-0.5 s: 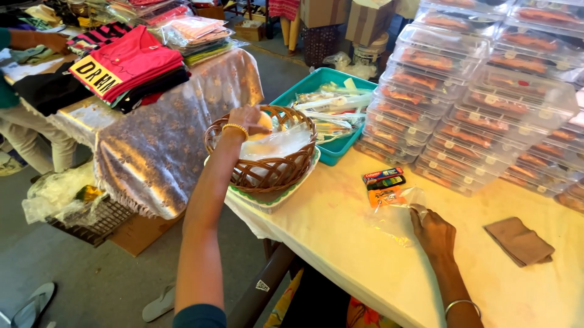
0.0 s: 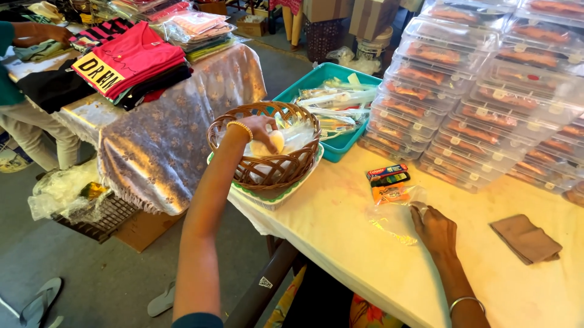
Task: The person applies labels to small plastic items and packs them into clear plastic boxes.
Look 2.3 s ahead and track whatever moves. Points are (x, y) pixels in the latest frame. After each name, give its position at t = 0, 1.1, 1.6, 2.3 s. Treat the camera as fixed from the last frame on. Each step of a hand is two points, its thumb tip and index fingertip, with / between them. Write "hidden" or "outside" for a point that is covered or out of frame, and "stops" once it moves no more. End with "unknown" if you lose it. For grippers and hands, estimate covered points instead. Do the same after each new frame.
clear plastic bag: (397, 214) (435, 208) (444, 203) (443, 210)
left hand: (272, 154)/(274, 132) (362, 117)/(361, 96) (433, 201)/(431, 184) (425, 213)/(427, 203)
right hand: (413, 209)/(420, 209) (445, 205)/(445, 202) (461, 211)/(458, 207) (483, 215)/(484, 208)

